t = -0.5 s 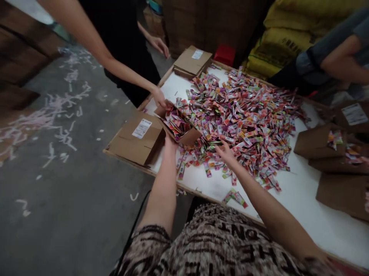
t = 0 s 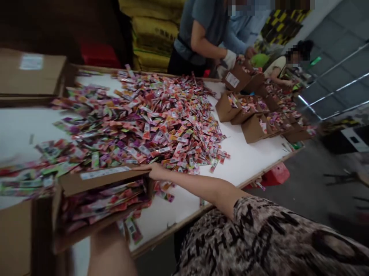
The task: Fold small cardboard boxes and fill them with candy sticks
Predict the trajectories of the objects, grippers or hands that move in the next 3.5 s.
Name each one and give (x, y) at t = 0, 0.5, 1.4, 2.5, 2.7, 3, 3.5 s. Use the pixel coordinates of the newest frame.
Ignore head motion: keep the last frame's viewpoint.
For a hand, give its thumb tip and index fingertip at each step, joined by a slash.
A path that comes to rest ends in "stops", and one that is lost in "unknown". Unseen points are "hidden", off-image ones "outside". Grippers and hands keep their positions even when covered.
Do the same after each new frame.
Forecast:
small cardboard box: (103, 202) (229, 148) (248, 130) (241, 124) (236, 124) (246, 123) (249, 124)
right hand: (145, 179)/(128, 174) (242, 159)/(239, 158) (256, 140)/(256, 139) (237, 144)/(237, 143) (237, 144)/(236, 142) (236, 161)/(237, 161) unknown

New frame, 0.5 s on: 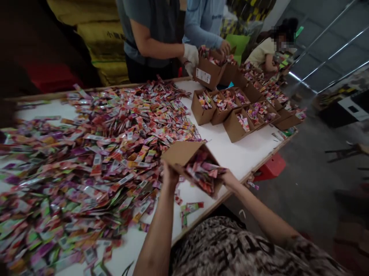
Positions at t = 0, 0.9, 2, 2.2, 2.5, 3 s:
small cardboard box: (194, 166) (228, 131) (220, 124) (215, 126) (224, 123) (227, 124)
left hand: (174, 150)/(185, 148) (214, 137)/(214, 139) (222, 135)/(222, 132) (217, 137)/(216, 135) (223, 135)/(222, 133) (191, 158)/(187, 154)
right hand: (212, 176)/(212, 174) (238, 141)/(239, 139) (221, 146)/(221, 145) (221, 146)/(220, 144) (221, 167)/(222, 166) unknown

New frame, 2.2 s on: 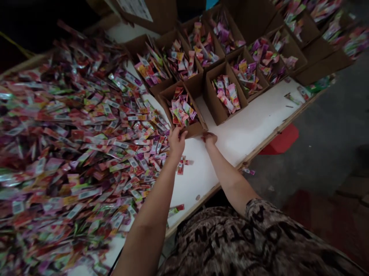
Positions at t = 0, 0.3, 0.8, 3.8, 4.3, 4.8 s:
small cardboard box: (182, 110) (192, 106) (198, 109) stops
small cardboard box: hidden hidden hidden outside (141, 262) (158, 240)
left hand: (186, 131)/(185, 127) (195, 126)/(194, 122) (147, 174)/(143, 167) outside unknown
right hand: (202, 133)/(201, 132) (201, 165)/(202, 164) unknown

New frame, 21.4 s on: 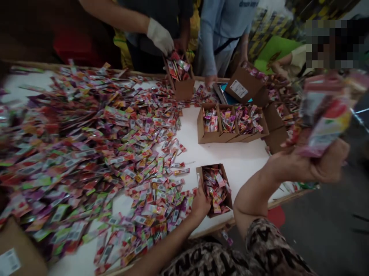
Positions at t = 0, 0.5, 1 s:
small cardboard box: (214, 189) (220, 172) (220, 170)
handful of candy sticks: hidden (230, 174) (224, 166)
left hand: (208, 198)/(201, 179) (214, 180)/(204, 163) (205, 187)/(200, 176)

